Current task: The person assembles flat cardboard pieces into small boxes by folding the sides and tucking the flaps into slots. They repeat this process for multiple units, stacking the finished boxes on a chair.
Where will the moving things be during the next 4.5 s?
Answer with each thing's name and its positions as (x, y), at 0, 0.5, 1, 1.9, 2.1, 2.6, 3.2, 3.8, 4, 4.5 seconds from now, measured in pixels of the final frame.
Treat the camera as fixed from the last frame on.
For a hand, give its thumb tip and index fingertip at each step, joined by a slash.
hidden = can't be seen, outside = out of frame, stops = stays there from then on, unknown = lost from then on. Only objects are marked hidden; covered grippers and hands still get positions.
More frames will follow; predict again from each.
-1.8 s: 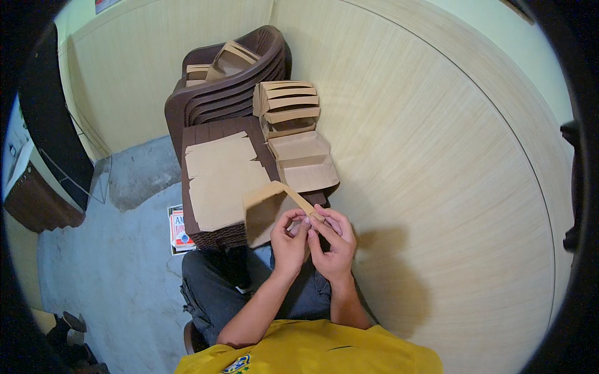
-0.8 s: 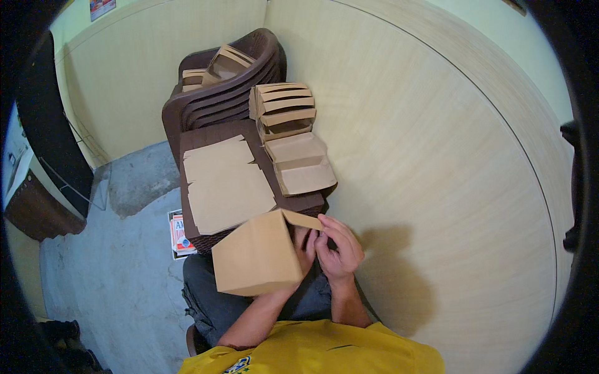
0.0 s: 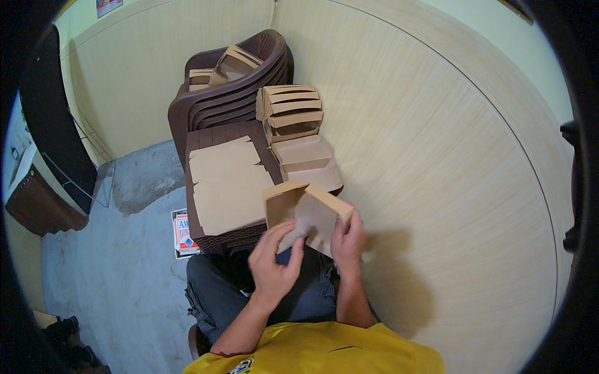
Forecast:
folded cardboard box: (305, 213) (292, 257) (280, 236) (298, 167) (298, 164) (302, 167) (301, 169) (303, 168) (304, 168) (309, 167)
left hand: (301, 242)/(291, 225) (260, 265)/(271, 238) (286, 244)/(278, 223) (243, 228)/(227, 209) (243, 228)/(227, 209) (242, 227)/(227, 209) (242, 227)/(227, 209) (250, 208)/(233, 196) (280, 191)/(262, 180) (289, 178)/(281, 171)
right hand: (339, 216)/(343, 204) (323, 225)/(320, 219) (306, 227)/(306, 219) (312, 166)/(300, 156) (316, 152)/(305, 145) (318, 165)/(304, 154) (318, 169)/(304, 154) (303, 187)/(306, 160) (303, 179)/(309, 157) (298, 204)/(304, 194)

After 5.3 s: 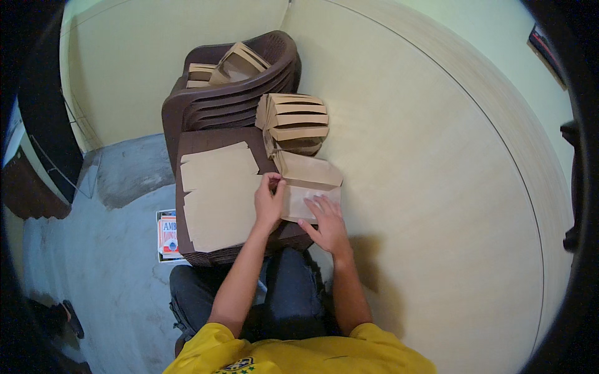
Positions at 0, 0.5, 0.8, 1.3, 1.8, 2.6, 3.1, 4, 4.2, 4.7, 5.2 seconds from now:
flat cardboard box blank: (220, 195) (220, 195) (227, 200) (215, 208) (251, 226) (233, 216) (226, 221) (224, 222) (230, 222) (228, 218) (226, 216)
left hand: (285, 183)/(278, 177) (292, 196)/(276, 182) (254, 247)/(244, 226) (242, 241)/(238, 233) (251, 231)/(247, 220) (250, 214)/(246, 193) (181, 197)/(186, 193) (240, 201)/(244, 190) (239, 201)/(243, 190) (237, 199)/(239, 187) (197, 213)/(192, 211)
right hand: (302, 222)/(311, 201) (308, 220)/(309, 211) (297, 222)/(300, 202) (276, 235)/(279, 220) (302, 229)/(295, 219) (272, 222)/(262, 210) (229, 247)/(226, 221) (230, 219)/(251, 188) (238, 258)/(258, 219) (230, 212)/(250, 186) (238, 231)/(257, 206)

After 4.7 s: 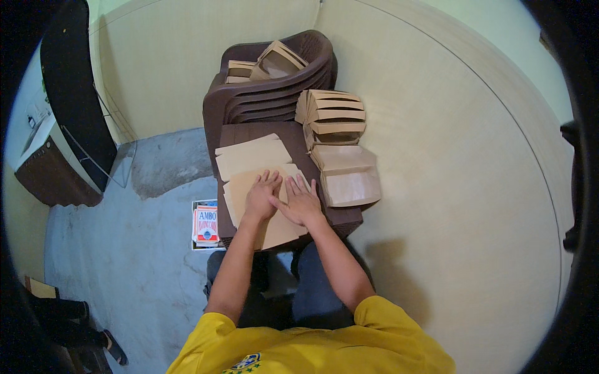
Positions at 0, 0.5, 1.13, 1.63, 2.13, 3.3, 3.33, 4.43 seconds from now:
flat cardboard box blank: (269, 206) (268, 202) (275, 195) (274, 197) (279, 192) (273, 203) (273, 203) (306, 199)
left hand: (277, 189)/(279, 178) (237, 201)/(232, 199) (269, 198)/(276, 195) (265, 206)/(249, 180) (278, 192)/(269, 170) (277, 199)/(278, 181) (276, 198)/(278, 180) (328, 208)/(326, 193)
right hand: (270, 200)/(289, 177) (278, 218)/(296, 196) (291, 193)/(290, 191) (293, 193)/(295, 196) (295, 187)/(297, 191) (271, 186)/(287, 168) (271, 188)/(288, 169) (328, 221)/(330, 206)

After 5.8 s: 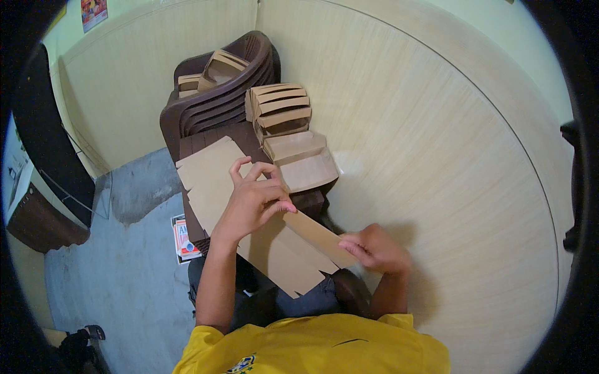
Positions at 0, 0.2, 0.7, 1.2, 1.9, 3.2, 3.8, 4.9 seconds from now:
flat cardboard box blank: (285, 238) (287, 243) (286, 202) (294, 198) (283, 242) (280, 247) (251, 225) (290, 221)
left hand: (295, 210)/(286, 205) (288, 205)/(282, 205) (225, 178)/(223, 178) (225, 198)/(220, 194) (296, 215)/(295, 203) (289, 209)/(291, 185) (251, 190)/(249, 169) (243, 181)/(240, 171)
right hand: (341, 244)/(341, 244) (345, 237)/(338, 233) (355, 226)/(354, 190) (343, 210)/(343, 197) (321, 224)/(315, 201) (316, 237)/(312, 241) (351, 216)/(347, 215) (335, 211)/(354, 174)

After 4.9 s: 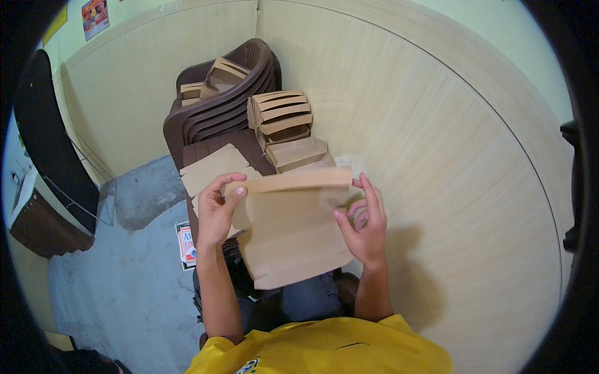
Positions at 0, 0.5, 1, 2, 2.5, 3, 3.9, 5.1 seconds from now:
flat cardboard box blank: (292, 226) (304, 256) (300, 261) (301, 267) (297, 268) (303, 276) (301, 278) (297, 219)
left hand: (246, 188)/(243, 178) (272, 216)/(260, 197) (297, 220)/(291, 217) (298, 231)/(293, 229) (295, 231)/(291, 230) (299, 230)/(302, 227) (303, 231)/(303, 229) (236, 216)/(223, 204)
right hand: (337, 216)/(355, 179) (325, 217)/(326, 215) (315, 228)/(319, 220) (305, 247)/(314, 247) (303, 245)/(314, 247) (304, 238)/(308, 238) (305, 232)/(307, 236) (332, 226)/(332, 221)

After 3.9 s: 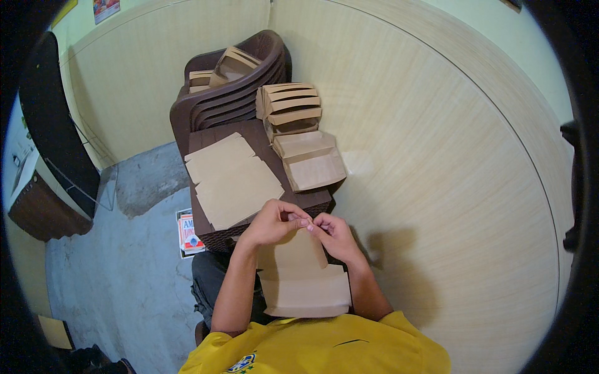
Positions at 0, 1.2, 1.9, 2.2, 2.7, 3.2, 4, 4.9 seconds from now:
flat cardboard box blank: (302, 271) (301, 212) (282, 221) (285, 226) (285, 229) (278, 226) (284, 192) (274, 189)
left hand: (307, 223)/(308, 221) (240, 205)/(227, 192) (264, 226)/(258, 217) (262, 231)/(259, 220) (260, 232)/(258, 223) (254, 230)/(250, 220) (261, 247)/(252, 216) (264, 250)/(260, 217)
right hand: (309, 225)/(310, 229) (336, 220)/(336, 216) (322, 223)/(322, 220) (318, 228)/(323, 227) (321, 225)/(324, 233) (314, 232)/(318, 231) (324, 217)/(324, 204) (323, 211)/(319, 202)

